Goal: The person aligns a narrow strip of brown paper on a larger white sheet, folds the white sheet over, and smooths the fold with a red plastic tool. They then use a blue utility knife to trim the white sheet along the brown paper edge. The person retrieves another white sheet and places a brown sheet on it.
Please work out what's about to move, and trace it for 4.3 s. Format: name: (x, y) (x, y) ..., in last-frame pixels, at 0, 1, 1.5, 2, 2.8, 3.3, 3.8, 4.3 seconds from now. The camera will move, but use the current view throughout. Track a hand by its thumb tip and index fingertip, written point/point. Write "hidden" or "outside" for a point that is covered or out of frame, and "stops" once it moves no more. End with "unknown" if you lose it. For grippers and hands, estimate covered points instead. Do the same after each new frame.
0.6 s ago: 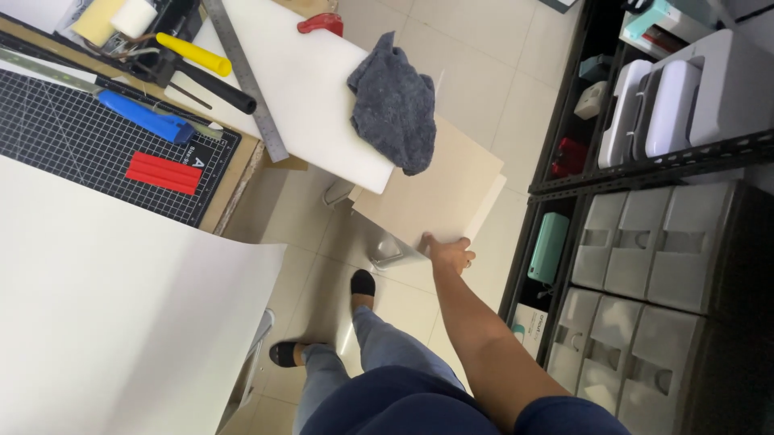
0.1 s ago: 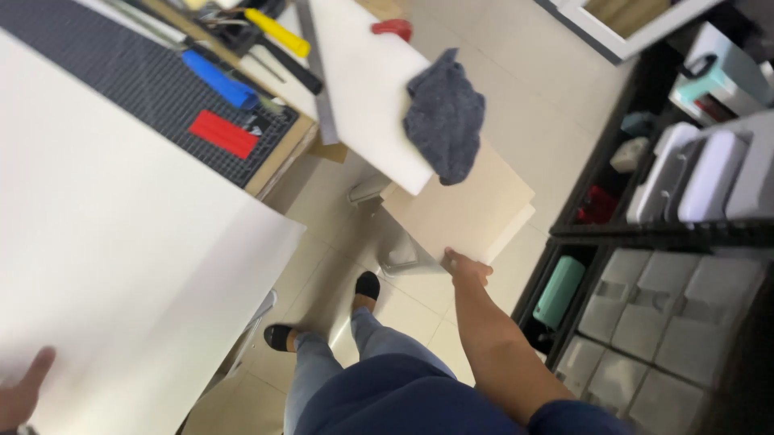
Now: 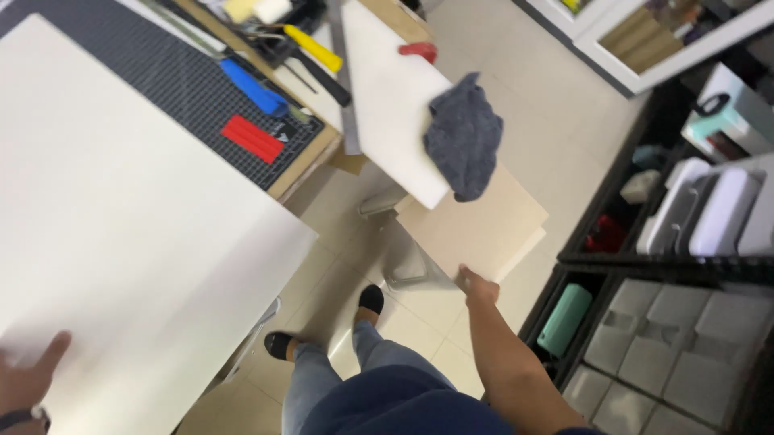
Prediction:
brown cardboard sheet: (472, 219) (86, 170) outside outside outside stops
left hand: (67, 333)/(22, 334) outside outside outside outside outside outside outside
right hand: (461, 264)/(483, 287) (191, 206)/(215, 177) (7, 292)/(36, 257) outside outside outside outside outside

